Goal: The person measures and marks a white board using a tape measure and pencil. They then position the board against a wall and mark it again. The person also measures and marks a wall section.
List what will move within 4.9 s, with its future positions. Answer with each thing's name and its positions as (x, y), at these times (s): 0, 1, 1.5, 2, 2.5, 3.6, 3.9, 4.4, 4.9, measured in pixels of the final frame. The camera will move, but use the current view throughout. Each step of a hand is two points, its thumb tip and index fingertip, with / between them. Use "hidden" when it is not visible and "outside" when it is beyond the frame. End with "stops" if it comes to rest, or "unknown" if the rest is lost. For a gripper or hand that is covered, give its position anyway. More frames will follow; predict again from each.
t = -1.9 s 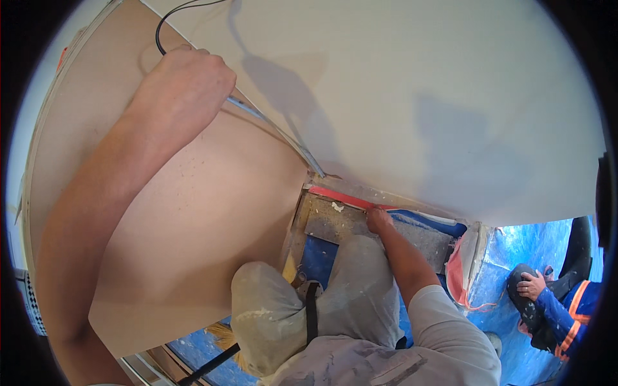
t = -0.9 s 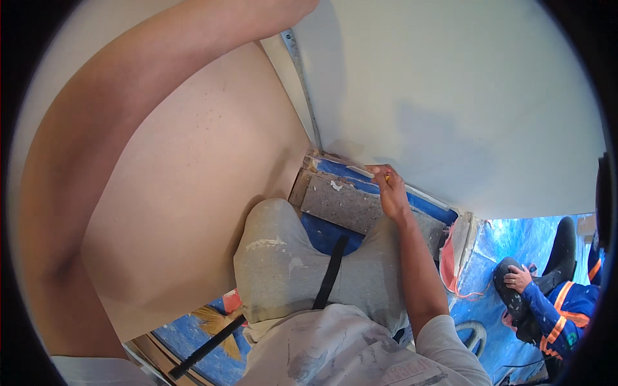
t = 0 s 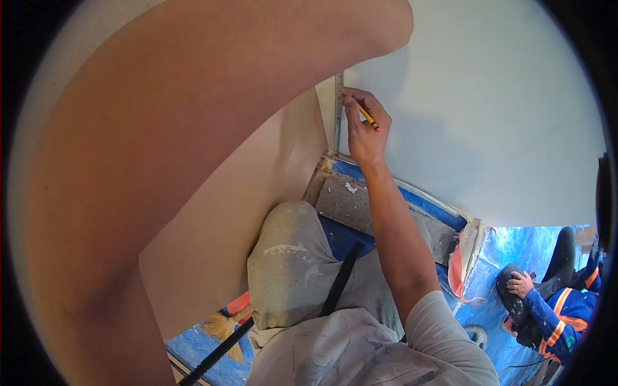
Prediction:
yellow and black tape measure: (339, 87) (333, 106) (331, 113) (330, 118) stops
left hand: (331, 28)/(342, 18) (321, 54)/(337, 42) (326, 54)/(340, 48) (324, 57)/(337, 47) (324, 59)/(336, 47) (326, 54)/(339, 47) (332, 56)/(344, 46) (330, 60)/(340, 48) (328, 59)/(337, 47)

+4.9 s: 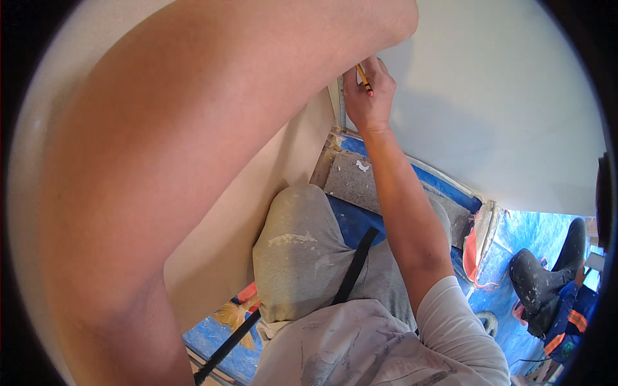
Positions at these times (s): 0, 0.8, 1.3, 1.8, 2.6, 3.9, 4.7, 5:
yellow and black tape measure: (341, 92) (305, 16) (391, 24) hidden hidden hidden hidden hidden
yellow pencil: (364, 79) (441, 151) (524, 251) (547, 217) hidden (511, 197) (510, 193) (510, 192)
long wood-grain plank: hidden (564, 257) (564, 257) (564, 257) (564, 257) (481, 135) (475, 109) (479, 108)
left hand: (330, 23)/(340, 11) (326, 33)/(297, 10) (432, 37)/(402, 32) (426, 100)/(444, 135) (347, 137)/(350, 139) (327, 53)/(334, 76) (331, 43)/(332, 68) (330, 42)/(329, 68)
right hand: (350, 64)/(351, 54) (435, 138)/(432, 135) (537, 234)/(526, 215) (425, 204)/(455, 154) unknown

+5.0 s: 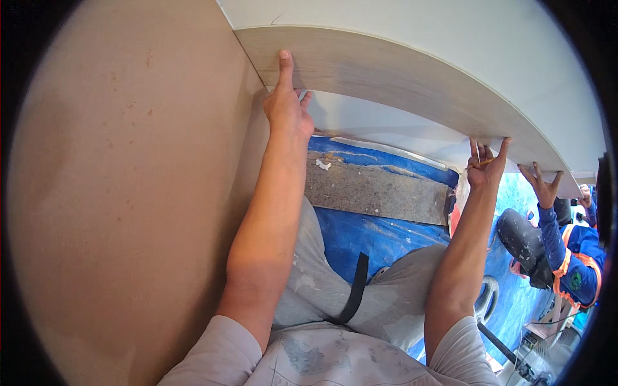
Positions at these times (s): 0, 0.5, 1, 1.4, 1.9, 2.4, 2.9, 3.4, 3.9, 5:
yellow pencil: (483, 162) (482, 155) (483, 154) (483, 155) (483, 156) (483, 154) (479, 163) (473, 183) (292, 53) (310, 60)
long wood-grain plank: (439, 89) (466, 107) (485, 119) (488, 119) (486, 119) (476, 113) (442, 104) (436, 100) (444, 102) (447, 106)
left hand: (287, 52)/(287, 77) (265, 59)/(260, 79) (261, 61)/(259, 85) (260, 61)/(258, 87) (255, 64)/(255, 88) (278, 57)/(263, 74) (372, 70)/(285, 74) (381, 81)/(293, 83) (341, 73)/(314, 73) (370, 85)/(312, 82)
right hand: (509, 137)/(483, 143) (505, 137)/(478, 140) (502, 134)/(477, 141) (502, 134)/(480, 135) (504, 136)/(479, 139) (503, 134)/(478, 139) (504, 137)/(481, 142) (489, 160)/(475, 154) (279, 45)/(280, 38) (309, 62)/(303, 52)

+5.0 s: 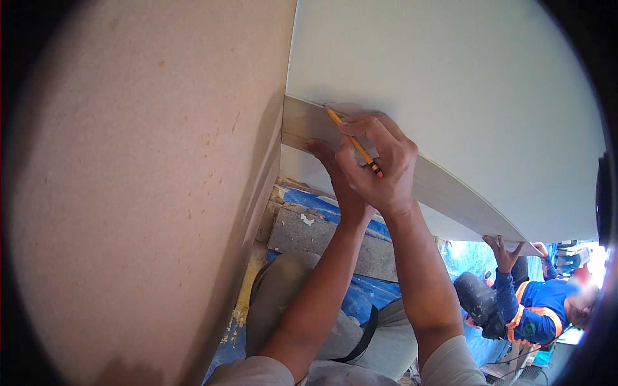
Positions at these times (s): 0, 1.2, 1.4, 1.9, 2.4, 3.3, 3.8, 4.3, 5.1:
yellow pencil: (353, 141) (465, 200) (467, 200) (469, 200) (472, 199) (471, 197) (476, 204) (471, 255) (482, 217)
long wood-grain plank: (439, 190) (413, 171) (412, 170) (413, 169) (415, 168) (416, 170) (418, 171) (446, 191) (454, 199)
left hand: (382, 163)/(325, 143) (359, 144)/(307, 152) (359, 142)/(317, 144) (357, 143)/(324, 137) (354, 142)/(327, 139) (356, 141)/(327, 136) (353, 139)/(320, 138) (347, 139)/(323, 139) (349, 145)/(345, 174)
right hand: (352, 141)/(350, 130) (439, 177)/(453, 171) (439, 176)/(454, 170) (441, 177)/(454, 171) (442, 176)/(456, 170) (442, 175)/(455, 171) (448, 177)/(460, 179) (489, 243)/(470, 232) (481, 202)/(464, 207)

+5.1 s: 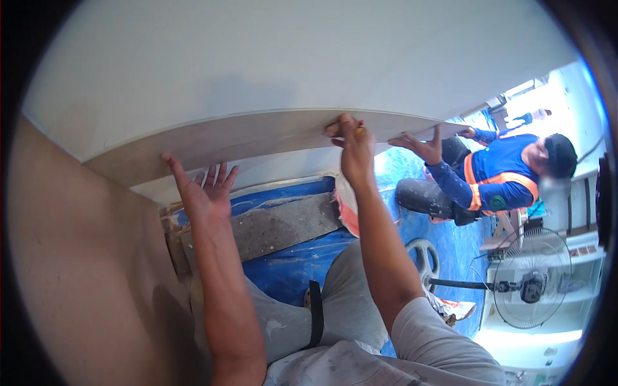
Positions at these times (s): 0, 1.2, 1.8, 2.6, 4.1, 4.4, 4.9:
yellow pencil: (358, 127) (95, 162) (85, 166) (234, 130) (449, 133) (447, 133) (423, 133)
long wood-grain plank: (309, 129) (315, 125) (319, 125) (329, 131) (351, 129) (347, 132) (341, 132)
left hand: (165, 156)/(201, 174) (189, 139)/(260, 127) (191, 142)/(255, 124) (184, 145)/(236, 119) (166, 141)/(245, 136) stops
right hand: (345, 113)/(332, 129) (92, 168)/(85, 155) (83, 170)/(76, 160) (247, 137)/(226, 119) (453, 133)/(449, 126) (449, 133)/(447, 127) (425, 136)/(421, 128)

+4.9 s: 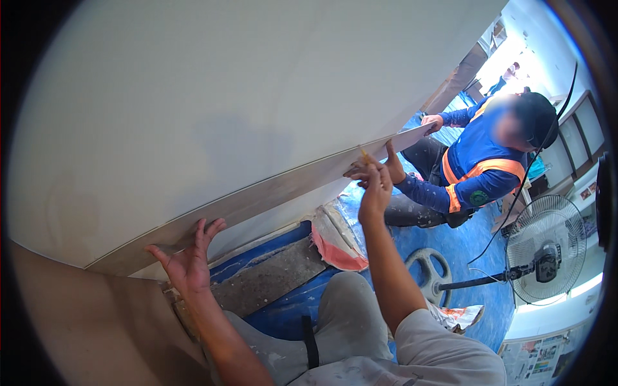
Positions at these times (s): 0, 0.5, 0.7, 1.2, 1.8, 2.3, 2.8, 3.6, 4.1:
yellow pencil: (369, 161) (283, 210) (301, 227) (296, 248) (282, 248) (268, 282) (292, 330) (410, 338) (451, 334)
long wood-grain plank: (295, 183) (293, 183) (292, 184) (309, 180) (354, 200) (442, 103) stops
left hand: (144, 245)/(205, 220) (145, 247)/(207, 222) (146, 247)/(205, 220) (166, 255)/(199, 248) (213, 262)/(214, 255) (235, 327)/(223, 327) (257, 375)/(249, 380) unknown
right hand: (371, 164)/(366, 156) (280, 207)/(271, 194) (303, 214)/(287, 219) (291, 239)/(278, 239) (271, 252)/(269, 258) (264, 292)/(272, 291) (282, 343)/(275, 338) (403, 346)/(396, 347) (442, 345)/(438, 346)

